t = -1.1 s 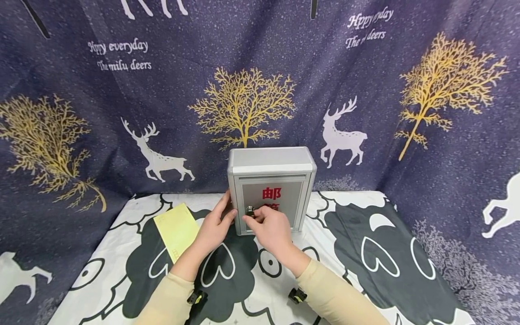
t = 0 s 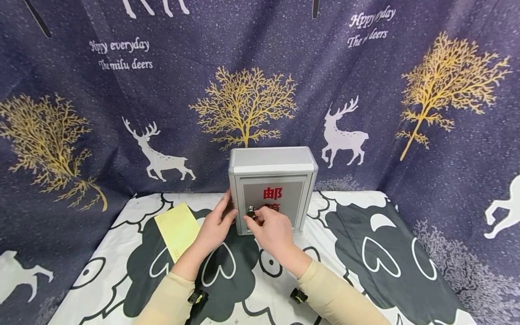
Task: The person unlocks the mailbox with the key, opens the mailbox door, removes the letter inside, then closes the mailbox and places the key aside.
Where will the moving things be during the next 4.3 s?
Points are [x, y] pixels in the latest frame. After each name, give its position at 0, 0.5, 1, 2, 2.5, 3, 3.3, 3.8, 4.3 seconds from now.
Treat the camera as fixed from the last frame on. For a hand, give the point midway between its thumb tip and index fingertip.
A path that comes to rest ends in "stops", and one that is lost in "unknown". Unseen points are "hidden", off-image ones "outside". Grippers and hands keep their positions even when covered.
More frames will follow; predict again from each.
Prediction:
small keys with black heads: [251, 214] [251, 222] [255, 234] [262, 266] [273, 266] [277, 265] [280, 264] [283, 262] [284, 262]
right hand: [248, 219] [247, 227] [250, 233] [258, 264] [269, 264] [274, 265] [274, 263] [278, 260] [282, 256]

